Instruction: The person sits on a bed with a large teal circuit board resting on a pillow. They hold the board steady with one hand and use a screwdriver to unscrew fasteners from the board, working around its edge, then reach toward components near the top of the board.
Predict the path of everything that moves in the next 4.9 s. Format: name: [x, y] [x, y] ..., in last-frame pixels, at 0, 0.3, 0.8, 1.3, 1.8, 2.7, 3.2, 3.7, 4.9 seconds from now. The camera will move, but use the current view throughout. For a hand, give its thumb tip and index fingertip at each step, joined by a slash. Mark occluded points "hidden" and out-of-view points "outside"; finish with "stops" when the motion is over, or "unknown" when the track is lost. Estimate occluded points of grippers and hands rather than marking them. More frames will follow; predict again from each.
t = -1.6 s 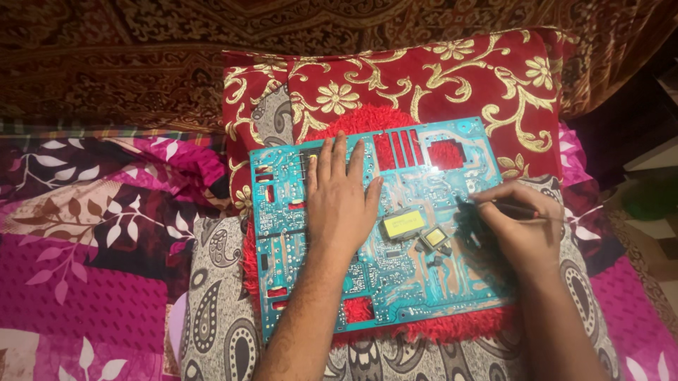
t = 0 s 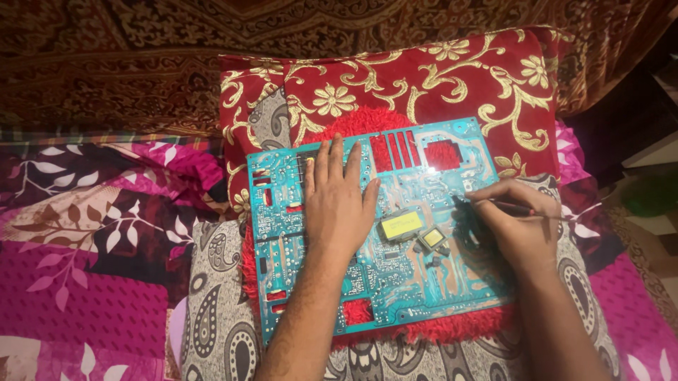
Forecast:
right hand: [482, 204]/[476, 193] [481, 204]/[475, 192] [482, 203]/[476, 193] [481, 203]/[476, 191] [478, 203]/[473, 193] [480, 202]/[475, 193] [480, 205]/[474, 196] [491, 191]/[489, 180] [512, 210]/[495, 193]

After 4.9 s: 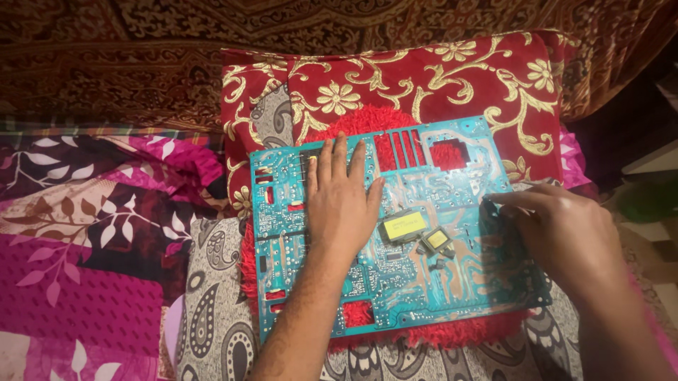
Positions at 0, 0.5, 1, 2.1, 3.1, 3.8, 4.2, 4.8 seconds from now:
thin black screwdriver: [511, 206] [511, 207] [510, 206] [501, 196] [502, 198] [514, 209] [521, 208] [514, 198]
right hand: [513, 214]/[496, 196] [511, 209]/[500, 196] [506, 204]/[499, 193] [499, 195]/[488, 188] [504, 200]/[492, 190] [514, 212]/[502, 198] [522, 218]/[511, 199] [519, 203]/[504, 192]

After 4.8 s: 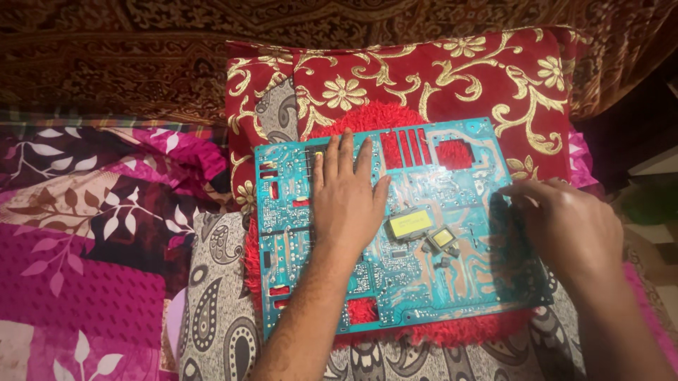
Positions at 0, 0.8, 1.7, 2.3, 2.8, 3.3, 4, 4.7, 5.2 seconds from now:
thin black screwdriver: [519, 197] [519, 200] [506, 195] [499, 192] [523, 210] [524, 198] [517, 183] [522, 193] [526, 198]
right hand: [524, 202]/[509, 192] [522, 205]/[510, 197] [515, 197]/[499, 193] [508, 195]/[493, 187] [523, 217]/[512, 203] [523, 205]/[509, 191] [517, 188]/[510, 179] [522, 201]/[514, 187] [524, 206]/[516, 192]

